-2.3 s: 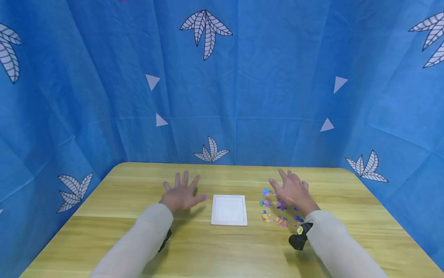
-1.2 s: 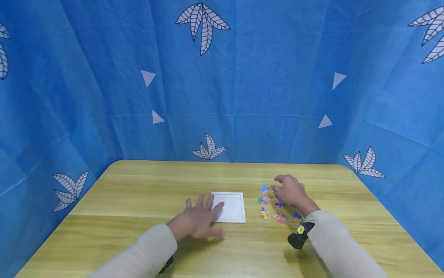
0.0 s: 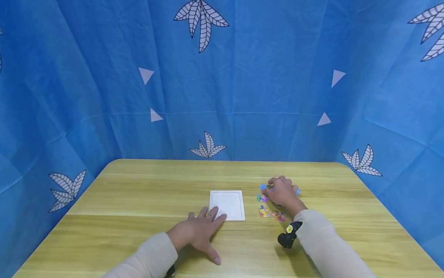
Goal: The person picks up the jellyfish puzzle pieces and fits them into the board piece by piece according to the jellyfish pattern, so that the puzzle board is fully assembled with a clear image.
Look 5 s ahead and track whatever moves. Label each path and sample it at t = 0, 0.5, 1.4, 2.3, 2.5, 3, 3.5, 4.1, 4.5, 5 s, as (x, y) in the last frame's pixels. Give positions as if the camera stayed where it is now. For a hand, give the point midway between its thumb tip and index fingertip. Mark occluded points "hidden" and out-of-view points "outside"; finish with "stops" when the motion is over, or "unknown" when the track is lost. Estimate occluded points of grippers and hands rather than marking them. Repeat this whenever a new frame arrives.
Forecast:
blue corner puzzle piece with pink tab: (263, 188) (263, 187) (261, 185) (255, 184) (250, 185) (237, 190) (228, 195) (217, 197) stops
right hand: (266, 185) (265, 186) (263, 184) (257, 181) (253, 182) (240, 187) (230, 191) (221, 192) stops

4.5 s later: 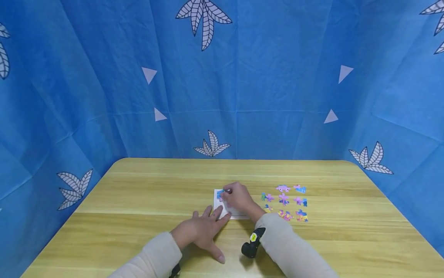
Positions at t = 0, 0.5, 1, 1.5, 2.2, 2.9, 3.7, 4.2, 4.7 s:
right hand: (224, 190) (224, 191) (225, 190) (225, 190) (235, 183) (259, 178) (284, 182) (283, 186) (283, 187)

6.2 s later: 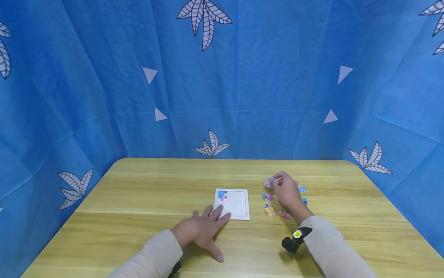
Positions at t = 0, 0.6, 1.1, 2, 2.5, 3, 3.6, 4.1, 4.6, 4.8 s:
pink jellyfish head puzzle piece: (271, 182) (261, 182) (253, 183) (242, 189) (235, 191) (231, 192) stops
right hand: (273, 179) (263, 179) (256, 181) (245, 187) (239, 189) (235, 190) stops

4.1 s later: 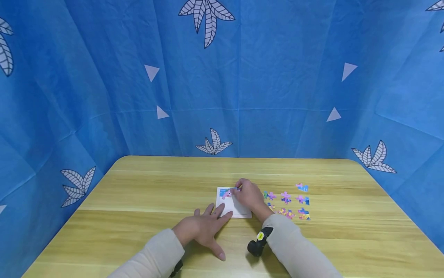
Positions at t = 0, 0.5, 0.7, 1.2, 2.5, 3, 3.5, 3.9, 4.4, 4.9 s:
right hand: (235, 189) (235, 189) (236, 189) (236, 190) (236, 189) (237, 187) (248, 181) (256, 178) (268, 177) (279, 178)

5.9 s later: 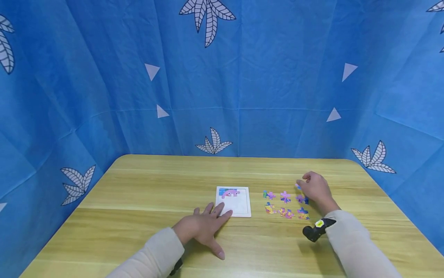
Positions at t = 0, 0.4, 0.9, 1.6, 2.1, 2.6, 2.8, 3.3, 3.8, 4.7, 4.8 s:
blue and pink corner puzzle piece: (298, 186) (298, 186) (302, 186) (301, 185) (301, 184) (298, 182) (297, 181) (291, 180) (284, 181) (273, 183) (270, 183)
right hand: (300, 179) (304, 188) (303, 188) (302, 185) (301, 182) (298, 179) (297, 178) (291, 176) (286, 177) (275, 179) (273, 179)

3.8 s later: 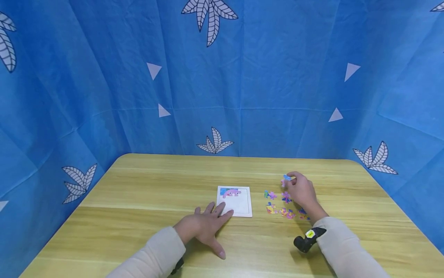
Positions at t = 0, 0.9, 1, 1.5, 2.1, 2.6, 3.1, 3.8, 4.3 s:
blue and pink corner puzzle piece: (286, 181) (274, 183) (272, 183) (265, 184) (254, 188) (246, 191) (243, 191) stops
right hand: (288, 177) (276, 179) (275, 179) (267, 180) (257, 183) (249, 185) (246, 186) stops

